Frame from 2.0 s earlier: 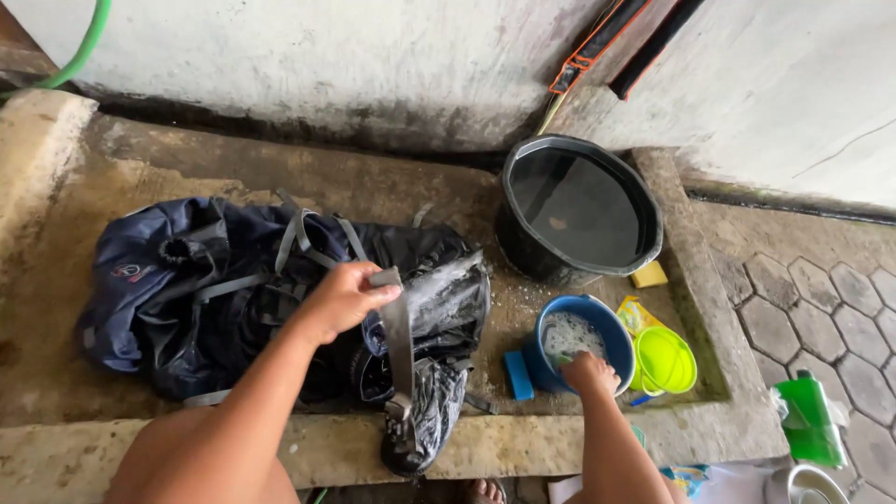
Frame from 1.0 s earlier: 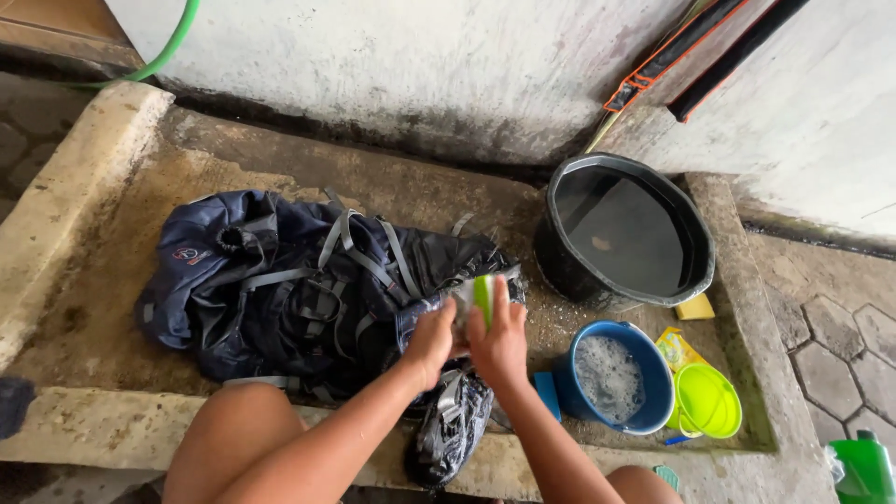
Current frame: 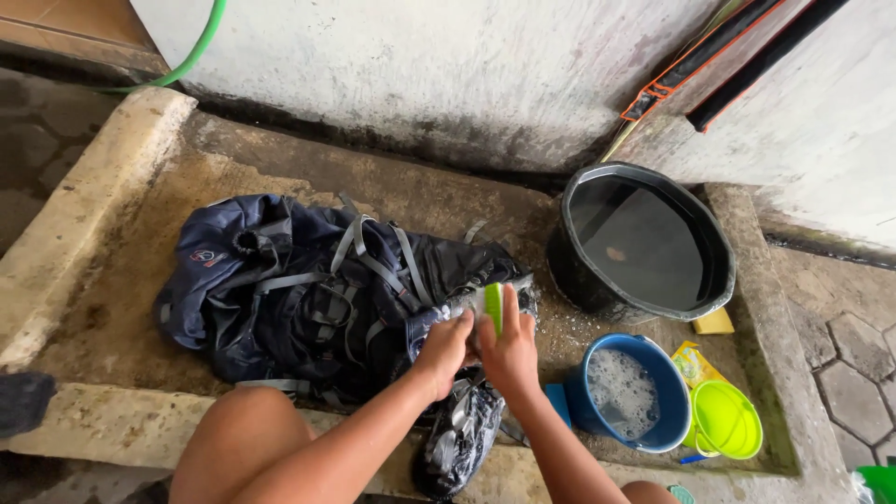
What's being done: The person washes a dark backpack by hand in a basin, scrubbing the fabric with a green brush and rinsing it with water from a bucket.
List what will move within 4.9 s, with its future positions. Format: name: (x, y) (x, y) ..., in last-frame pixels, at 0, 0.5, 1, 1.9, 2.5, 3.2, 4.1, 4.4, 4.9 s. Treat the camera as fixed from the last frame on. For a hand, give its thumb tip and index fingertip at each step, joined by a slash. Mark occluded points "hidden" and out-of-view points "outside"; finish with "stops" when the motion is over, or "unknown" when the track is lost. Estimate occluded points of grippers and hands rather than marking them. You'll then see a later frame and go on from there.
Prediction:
green scrub brush: (491, 307) (458, 339) (454, 351) (442, 346) (429, 394) (454, 351) (466, 331) (450, 353) (411, 393)
left hand: (468, 311)/(486, 333) (442, 298)/(459, 330) (440, 287)/(455, 315) (434, 283)/(447, 294) (430, 285)/(443, 312) (407, 286)/(462, 299) (437, 318)/(484, 335) (421, 274)/(467, 292) (397, 253)/(439, 270)
right hand: (484, 322)/(510, 288) (448, 359)/(466, 318) (441, 371)/(463, 326) (429, 361)/(451, 332) (437, 414)/(414, 386) (444, 371)/(464, 334) (458, 340)/(479, 306) (433, 368)/(466, 333) (404, 414)/(422, 371)

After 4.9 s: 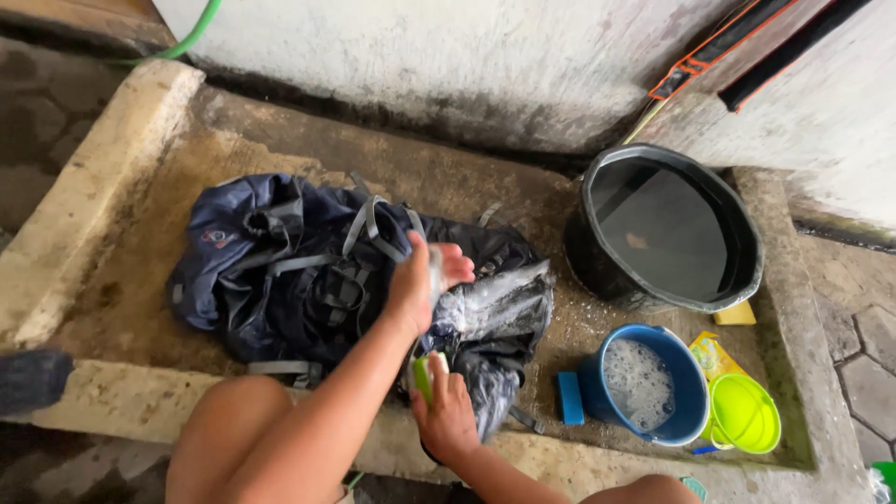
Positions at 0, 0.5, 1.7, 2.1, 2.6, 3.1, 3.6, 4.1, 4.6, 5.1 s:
green scrub brush: (424, 375) (411, 378) (520, 386) (555, 339) (625, 324) (479, 369) (482, 362) (470, 339) (447, 374) (527, 362)
left hand: (411, 234)/(453, 251) (387, 221)/(435, 253) (415, 240)/(418, 266) (472, 437)/(468, 395) (439, 375)/(434, 370) (459, 312)/(456, 333) (441, 275)/(460, 322) (460, 301)/(461, 313) (456, 303)/(457, 306) (427, 277)/(431, 294)
right hand: (416, 395)/(435, 353) (401, 392)/(420, 354) (514, 388)/(534, 370) (544, 349)/(559, 339) (620, 323)/(637, 319) (475, 388)/(487, 344) (475, 379)/(493, 341) (459, 352)/(486, 315) (440, 388)/(442, 346) (520, 366)/(536, 352)

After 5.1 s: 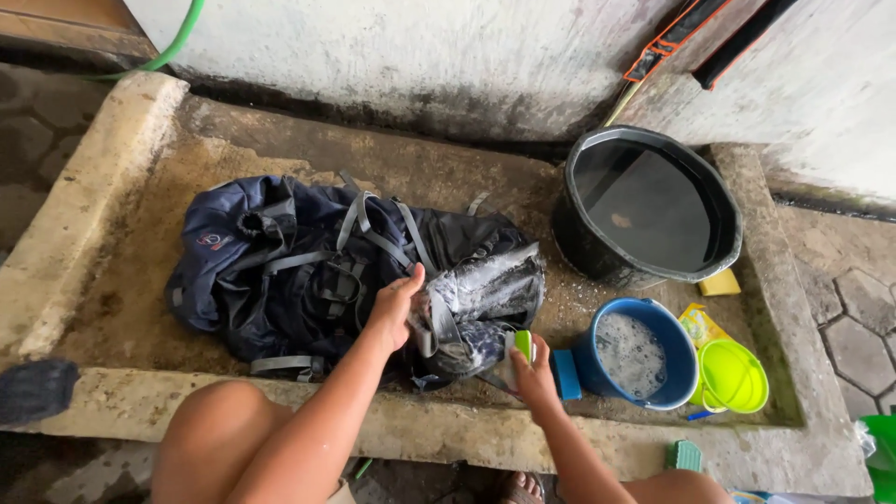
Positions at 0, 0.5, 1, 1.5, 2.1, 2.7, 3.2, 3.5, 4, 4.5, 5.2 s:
green scrub brush: (521, 347) (437, 366) (462, 346) (481, 355) (503, 341) (460, 338) (465, 336) (452, 365) (485, 345) (501, 353) (442, 379)
left hand: (419, 268)/(423, 285) (421, 347)/(410, 340) (425, 349)/(399, 339) (424, 331)/(405, 334) (429, 324)/(413, 323) (433, 325)/(426, 329) (445, 337)/(452, 340) (433, 328)/(426, 317) (414, 317)/(419, 317) (416, 319)/(413, 331) (448, 324)/(422, 328)
right hand: (514, 351)/(529, 337) (433, 374)/(441, 337) (455, 363)/(460, 329) (469, 367)/(482, 334) (497, 346)/(516, 327) (448, 347)/(464, 325) (458, 342)/(474, 308) (447, 378)/(455, 333) (481, 351)/(498, 322) (491, 366)/(504, 335) (438, 392)/(446, 356)

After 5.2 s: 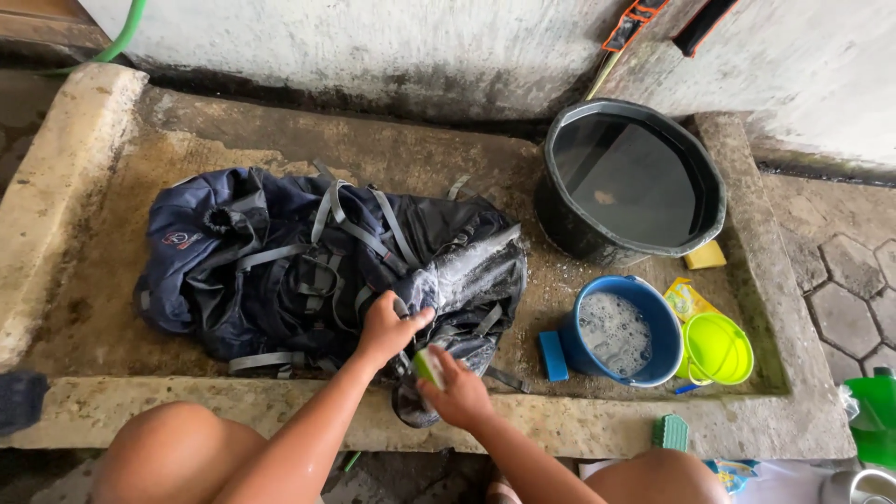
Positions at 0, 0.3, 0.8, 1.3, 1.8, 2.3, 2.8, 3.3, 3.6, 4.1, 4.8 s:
dark navy backpack: (332, 277) (336, 281) (328, 279) (315, 283) (315, 288) (317, 289) (317, 288) (318, 285) (317, 283) (317, 280) (332, 282)
green scrub brush: (427, 368) (518, 340) (422, 313) (443, 289) (468, 237) (492, 237) (490, 252) (505, 262) (450, 296) (482, 300) (469, 333)
left hand: (429, 313)/(403, 319) (417, 324)/(406, 292) (400, 352)/(405, 320) (395, 353)/(404, 325) (393, 359)/(407, 330) (394, 357)/(407, 329) (395, 355)/(408, 327) (400, 351)/(409, 322) (397, 350)/(407, 321) (397, 345)/(409, 317) (391, 279)/(399, 273)
right hand: (423, 382)/(430, 345) (499, 347)/(525, 333) (431, 325)/(425, 293) (452, 302)/(449, 272) (460, 245)/(476, 243) (480, 262)/(499, 252) (480, 265)/(491, 237) (487, 272)/(507, 259) (449, 314)/(451, 286) (466, 304)/(472, 299) (459, 351)/(477, 324)

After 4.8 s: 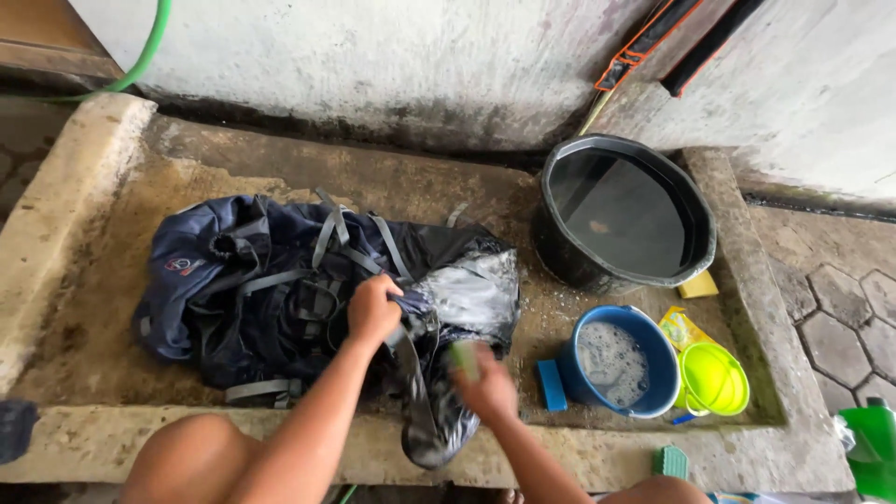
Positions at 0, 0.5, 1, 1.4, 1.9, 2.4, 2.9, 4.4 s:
green scrub brush: (463, 360) (518, 365) (500, 338) (478, 338) (471, 330) (428, 356) (448, 358) (430, 372)
left hand: (388, 306)/(396, 300) (392, 323)/(388, 334) (413, 293)/(418, 307) (402, 303)/(409, 304) (420, 338)/(432, 350) (421, 357)/(437, 364) (408, 345)/(419, 346) (455, 427)/(453, 422)
right hand: (454, 378)/(472, 350) (510, 373)/(528, 358) (484, 335)/(508, 334) (471, 345)/(489, 328) (456, 347)/(472, 315) (425, 358)/(446, 329) (441, 370)/(458, 334) (429, 382)/(423, 356)

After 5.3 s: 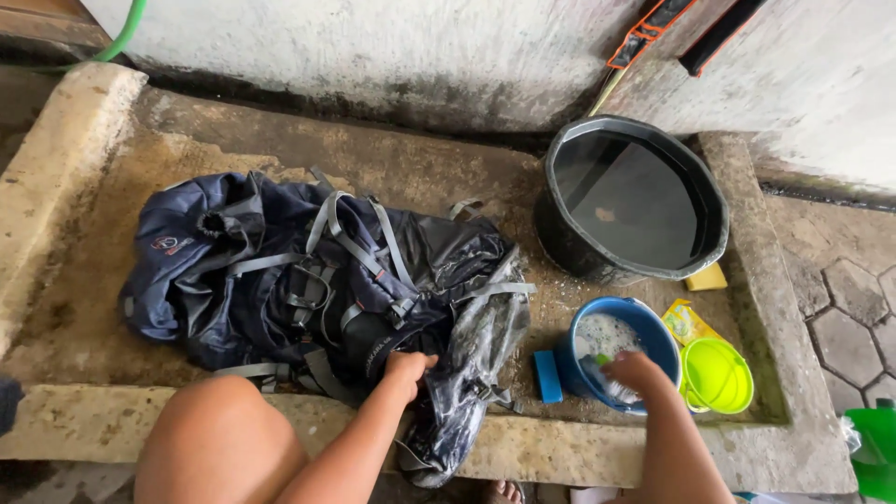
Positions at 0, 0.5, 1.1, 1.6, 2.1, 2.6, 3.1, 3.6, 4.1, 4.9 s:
green scrub brush: (601, 364) (452, 329) (490, 297) (470, 302) (491, 293) (495, 294) (491, 314) (458, 338) (461, 337) (441, 373)
left hand: (439, 358)/(425, 360) (435, 356)/(439, 326) (420, 375)/(437, 356) (420, 390)/(433, 373) (417, 402)/(429, 391) (419, 410)/(433, 395) (424, 410)/(429, 387) (428, 379)/(444, 365) (404, 342)/(466, 360) (398, 330)/(458, 347)
right hand: (609, 381)/(609, 366) (465, 347)/(470, 303) (473, 312)/(484, 286) (464, 308)/(469, 290) (483, 298)/(492, 279) (488, 308)/(498, 286) (478, 334)/(491, 312) (451, 353)/(466, 328) (451, 354)/(471, 318) (438, 378)/(472, 338)

